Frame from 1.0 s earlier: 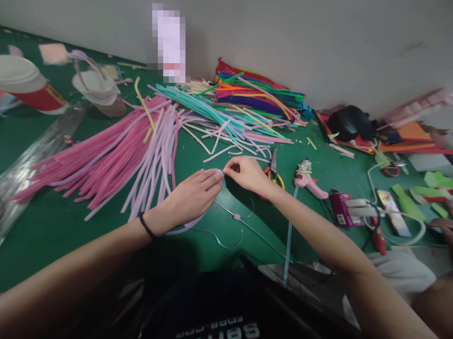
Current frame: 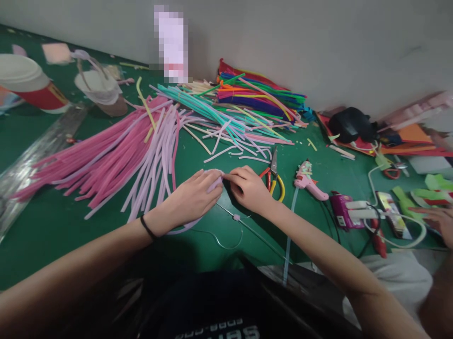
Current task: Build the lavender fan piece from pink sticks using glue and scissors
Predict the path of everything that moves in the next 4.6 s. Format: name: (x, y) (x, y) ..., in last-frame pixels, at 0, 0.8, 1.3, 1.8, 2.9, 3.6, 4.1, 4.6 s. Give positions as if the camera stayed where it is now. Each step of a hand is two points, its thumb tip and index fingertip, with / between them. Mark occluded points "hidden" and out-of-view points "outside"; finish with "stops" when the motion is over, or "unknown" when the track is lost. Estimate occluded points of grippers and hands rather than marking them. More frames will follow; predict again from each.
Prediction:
lavender pipe-cleaner fan piece: (210, 188) (200, 199) (194, 208) (190, 212) (193, 206) stops
left hand: (218, 197)/(221, 188) (209, 187)/(205, 160) (214, 173)/(213, 175) (215, 175)/(216, 178) (210, 170)/(207, 179) (219, 194)/(213, 182) stops
right hand: (232, 183)/(219, 178) (230, 174)/(228, 179) (222, 179)/(221, 182) (217, 181)/(217, 185) (220, 175)/(221, 178) (217, 174)/(219, 178) (218, 173)/(219, 179) (212, 173)/(217, 180)

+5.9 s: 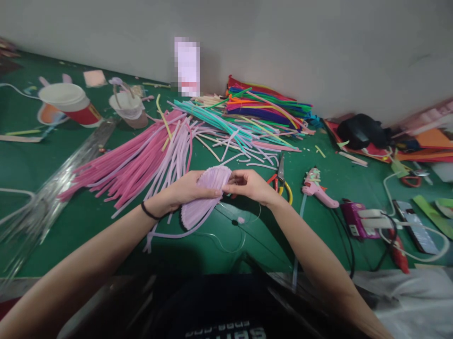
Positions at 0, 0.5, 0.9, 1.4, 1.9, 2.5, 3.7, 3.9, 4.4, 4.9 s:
lavender pipe-cleaner fan piece: (205, 200) (206, 200) (206, 200) (206, 200) (206, 201) (193, 168) (190, 151) (190, 151) (192, 171) (220, 173)
left hand: (224, 194)/(224, 183) (223, 196)/(225, 187) (222, 195)/(224, 185) (222, 195)/(223, 186) (222, 197)/(223, 185) (206, 166)/(203, 160) (213, 167)/(208, 161) (214, 169)/(209, 161) (212, 179)/(213, 168) (211, 169)/(218, 147)
right hand: (223, 191)/(225, 187) (224, 186)/(226, 188) (223, 194)/(225, 186) (226, 178)/(227, 184) (229, 173)/(231, 179) (259, 164)/(248, 156) (223, 181)/(222, 179) (221, 183)/(221, 185) (216, 173)/(214, 176) (242, 153)/(235, 148)

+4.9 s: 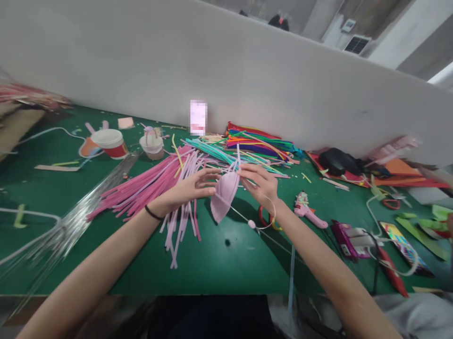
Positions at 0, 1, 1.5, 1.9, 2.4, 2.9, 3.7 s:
lavender pipe-cleaner fan piece: (225, 195) (216, 199) (216, 200) (215, 191) (215, 192) (213, 194) (218, 164)
left hand: (219, 192)/(224, 175) (241, 190)/(235, 189) (242, 189)/(238, 188) (236, 183)/(229, 181) (234, 173)/(227, 181) (235, 177)/(226, 186) (211, 146)/(232, 156)
right hand: (242, 180)/(236, 176) (244, 185)/(238, 180) (241, 183)/(237, 182) (240, 178)/(237, 180) (237, 182)/(236, 180) (235, 183)/(236, 186) (236, 195)/(228, 191)

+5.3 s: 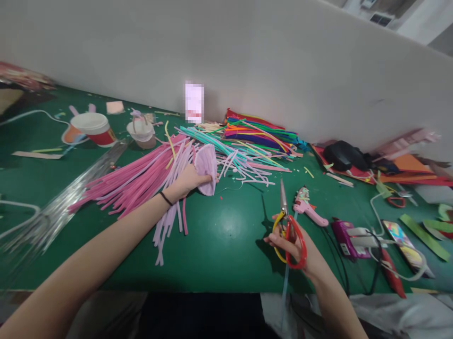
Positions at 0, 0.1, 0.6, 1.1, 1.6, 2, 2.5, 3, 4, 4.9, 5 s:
lavender pipe-cleaner fan piece: hidden hidden (200, 167) (200, 168) (199, 153) (189, 143) (188, 141) (188, 142) (187, 143) (192, 147) (198, 154)
red and yellow scissors: (287, 226) (292, 226) (241, 197) (235, 194) (235, 185) (226, 182) (223, 181) (225, 182) (224, 181) (273, 177) (263, 178)
right hand: (272, 232)/(273, 220) (272, 225)/(276, 217) (229, 211)/(240, 188) (224, 213)/(233, 184) (222, 203)/(232, 176) (211, 206)/(224, 172) (208, 205)/(220, 172) (211, 204)/(222, 177) (213, 186)/(225, 179) (270, 171)/(279, 171) (263, 179)/(270, 176)

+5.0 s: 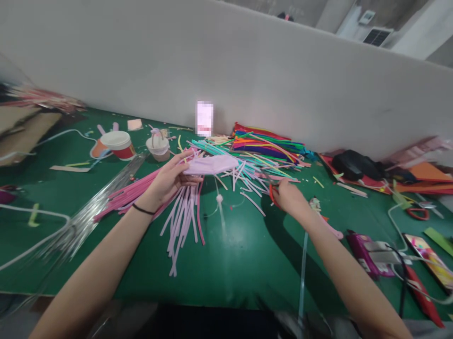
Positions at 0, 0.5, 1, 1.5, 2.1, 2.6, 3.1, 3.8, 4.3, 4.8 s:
lavender pipe-cleaner fan piece: (211, 166) (233, 189) (238, 188) (237, 190) (237, 189) (237, 187) (233, 191) (235, 195) (236, 197) (235, 199)
left hand: (193, 167)/(195, 154) (215, 182)/(216, 177) (218, 188)/(216, 194) (218, 190)/(211, 195) (213, 192)/(209, 195) (214, 188)/(210, 193) (221, 192)/(220, 193) (230, 205)/(229, 195) (232, 203)/(232, 199) (230, 205)/(232, 202)
right hand: (273, 189)/(279, 186) (255, 191)/(252, 203) (260, 192)/(257, 202) (258, 193)/(256, 203) (260, 192)/(257, 203) (260, 193)/(257, 203) (253, 196)/(250, 204) (242, 204)/(238, 206) stops

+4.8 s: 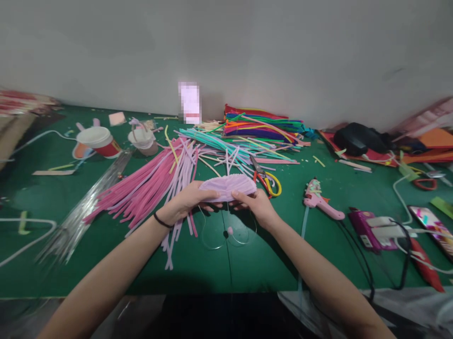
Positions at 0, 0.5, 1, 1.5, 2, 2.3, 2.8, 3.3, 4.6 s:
lavender pipe-cleaner fan piece: (228, 188) (227, 196) (223, 188) (223, 191) (214, 207) (214, 208) (214, 207) (228, 177) (220, 167)
left hand: (223, 195)/(225, 191) (226, 203)/(226, 203) (224, 192)/(221, 198) (224, 198)/(222, 198) (216, 215)/(227, 196) (216, 212)/(226, 192) (214, 215)/(227, 197) (212, 189)/(213, 177) (204, 175)/(203, 171)
right hand: (233, 194)/(231, 193) (230, 200)/(229, 199) (228, 205)/(225, 206) (226, 206)/(223, 207) (219, 222)/(220, 224) (219, 222)/(220, 223) (221, 222)/(221, 223) (248, 187)/(232, 191) (243, 187)/(239, 192)

